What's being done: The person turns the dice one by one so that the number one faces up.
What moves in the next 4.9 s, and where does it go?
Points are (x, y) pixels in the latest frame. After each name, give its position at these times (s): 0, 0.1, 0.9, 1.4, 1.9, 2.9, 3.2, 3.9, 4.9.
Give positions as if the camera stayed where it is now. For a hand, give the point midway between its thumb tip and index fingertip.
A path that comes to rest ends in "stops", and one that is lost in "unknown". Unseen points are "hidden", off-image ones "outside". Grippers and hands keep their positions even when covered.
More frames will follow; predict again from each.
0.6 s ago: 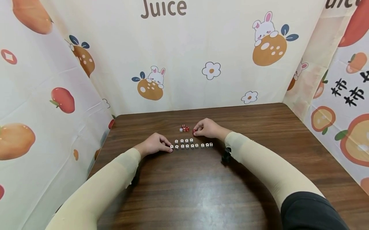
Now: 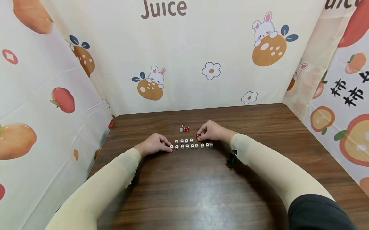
right hand: (198, 139) (198, 139) (198, 140) (197, 142) (197, 142) (188, 128) stops

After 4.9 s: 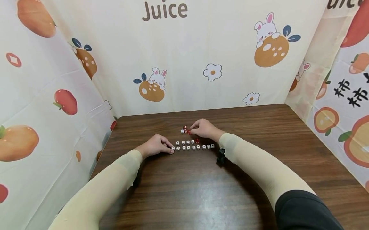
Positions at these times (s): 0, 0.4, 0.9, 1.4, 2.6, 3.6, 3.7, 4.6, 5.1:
red die: (189, 132) (189, 132) (196, 131) (204, 138) (203, 141) stops
right hand: (190, 131) (189, 134) (196, 134) (205, 141) (204, 143) (196, 134) (194, 134) (190, 135) (186, 132)

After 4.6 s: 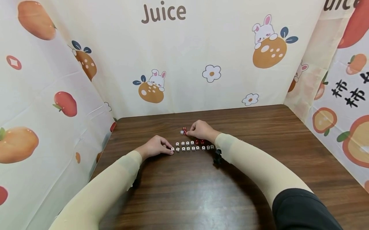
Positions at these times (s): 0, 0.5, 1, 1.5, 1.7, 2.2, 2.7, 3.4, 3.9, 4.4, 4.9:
red die: (185, 132) (185, 132) (186, 132) (189, 131) (194, 129) (203, 130) (208, 136) (208, 140) stops
right hand: (189, 136) (185, 133) (186, 135) (190, 133) (194, 133) (203, 134) (208, 140) (209, 143) (208, 143) (202, 135) (191, 130)

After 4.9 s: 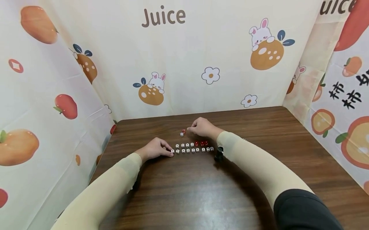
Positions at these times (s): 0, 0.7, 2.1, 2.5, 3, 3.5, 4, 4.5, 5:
red die: (184, 130) (184, 130) (186, 131) (190, 129) (201, 129) (211, 134) (212, 140) stops
right hand: (190, 132) (188, 132) (185, 134) (190, 132) (201, 133) (211, 137) (213, 143) stops

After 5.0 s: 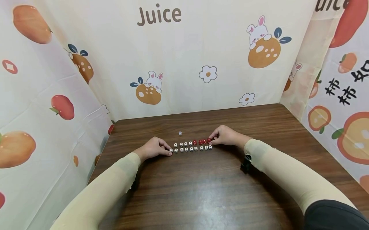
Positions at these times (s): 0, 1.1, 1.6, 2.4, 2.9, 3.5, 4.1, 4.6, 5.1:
left hand: (171, 154) (173, 139) (180, 135) (180, 137) (181, 137) (179, 136) (177, 136) (180, 137) (178, 136)

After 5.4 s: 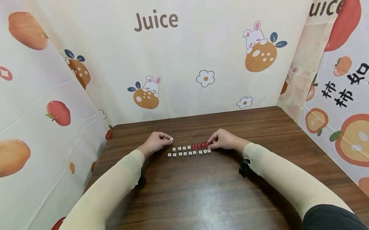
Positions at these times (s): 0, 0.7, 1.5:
white die: (171, 139) (167, 146) (169, 149)
left hand: (172, 142) (167, 150) (168, 152)

